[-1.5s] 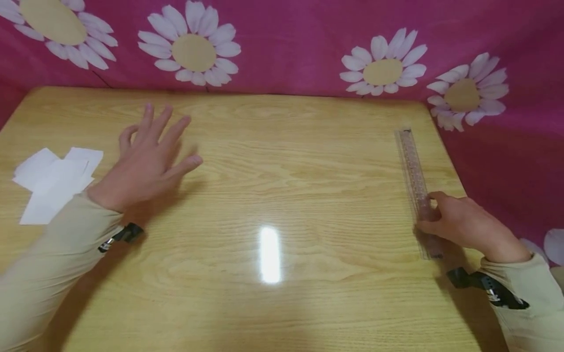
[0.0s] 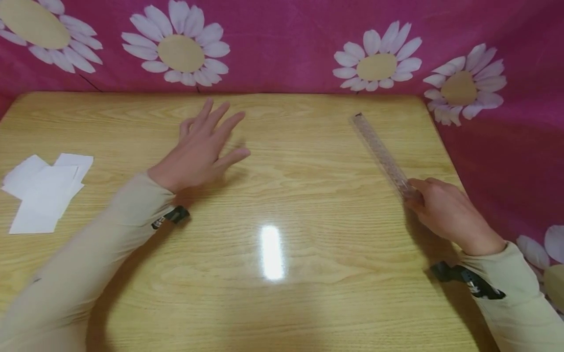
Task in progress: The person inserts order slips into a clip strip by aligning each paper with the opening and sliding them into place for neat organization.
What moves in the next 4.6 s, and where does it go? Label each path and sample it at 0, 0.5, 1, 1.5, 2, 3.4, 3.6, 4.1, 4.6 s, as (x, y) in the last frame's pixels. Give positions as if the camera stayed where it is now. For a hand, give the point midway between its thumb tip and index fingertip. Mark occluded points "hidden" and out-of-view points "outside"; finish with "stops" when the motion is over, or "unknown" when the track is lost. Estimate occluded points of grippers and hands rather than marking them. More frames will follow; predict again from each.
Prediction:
clear plastic clip strip: (394, 169) (381, 165) (371, 164) (364, 163) (362, 164) (363, 164) (364, 163) (359, 163) (349, 161)
left hand: (251, 134) (283, 133) (306, 131) (324, 134) (331, 143) (341, 143) (340, 142) (336, 143) (324, 145)
right hand: (405, 193) (400, 187) (394, 184) (391, 183) (391, 184) (390, 183) (391, 183) (388, 181) (381, 175)

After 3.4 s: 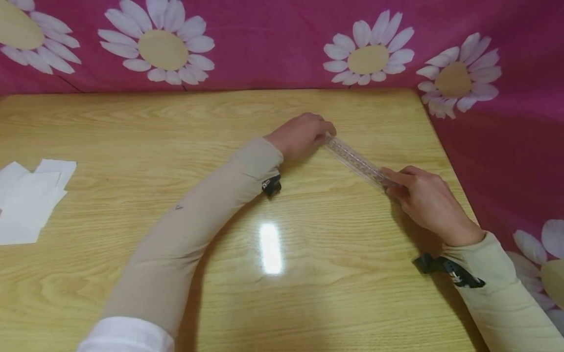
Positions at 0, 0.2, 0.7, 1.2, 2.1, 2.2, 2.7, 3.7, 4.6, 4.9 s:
clear plastic clip strip: (356, 160) (356, 160) (352, 160) (341, 158) (324, 154) (322, 153) (306, 149) (272, 144) (256, 143) (256, 142)
left hand: (333, 139) (332, 139) (328, 140) (315, 142) (298, 142) (295, 141) (277, 140) (243, 139) (228, 139) (227, 139)
right hand: (384, 180) (384, 179) (381, 178) (374, 171) (359, 163) (356, 162) (343, 154) (308, 142) (294, 140) (293, 141)

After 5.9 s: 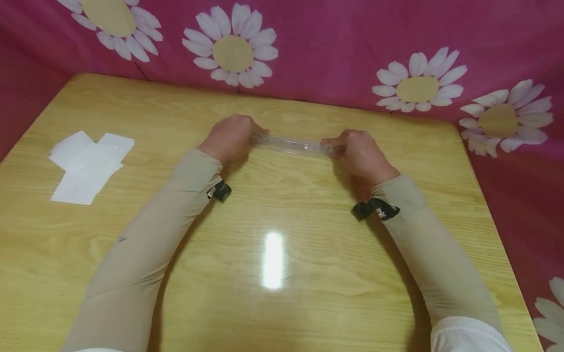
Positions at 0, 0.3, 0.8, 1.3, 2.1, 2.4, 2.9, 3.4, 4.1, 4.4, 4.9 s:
clear plastic clip strip: (293, 146) (289, 143) (283, 138) stops
left hand: (262, 137) (260, 136) (257, 132) (252, 132) (252, 130) (252, 131) (252, 130) (253, 117) (224, 118) (214, 119) (166, 121)
right hand: (330, 147) (327, 145) (320, 142) (321, 141) (329, 140) (332, 143) stops

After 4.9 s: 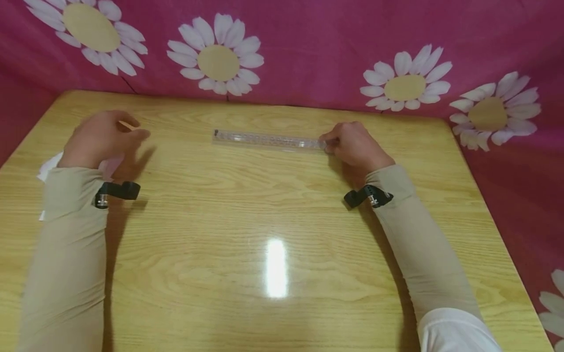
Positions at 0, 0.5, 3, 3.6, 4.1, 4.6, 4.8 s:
left hand: (155, 132) (131, 154) unknown

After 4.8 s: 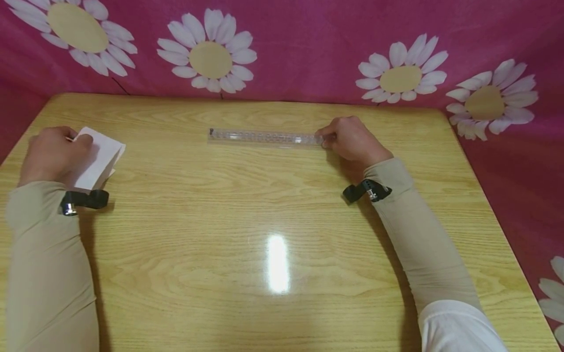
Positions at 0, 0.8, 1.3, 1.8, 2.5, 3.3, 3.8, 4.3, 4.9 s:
white paper order slip: (94, 157) (104, 147) (103, 138) (118, 137) (138, 135) (153, 133) (158, 134) (167, 140) (174, 143)
left hand: (93, 140) (103, 146) (95, 134) (117, 136) (140, 134) (156, 134) (166, 136) (176, 140) (178, 149)

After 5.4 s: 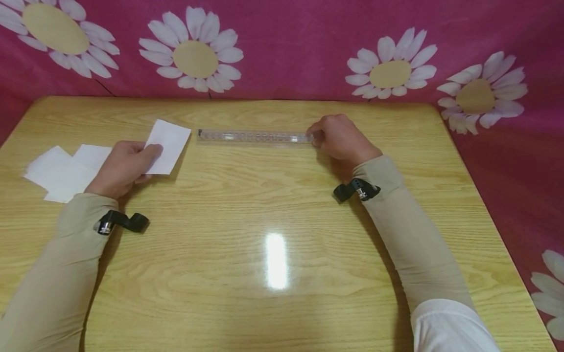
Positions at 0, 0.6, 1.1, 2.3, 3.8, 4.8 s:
white paper order slip: (165, 148) (171, 150) (172, 150) (182, 155) (194, 155) (197, 155)
left hand: (170, 155) (174, 159) (175, 159) (187, 160) (201, 160) (206, 162)

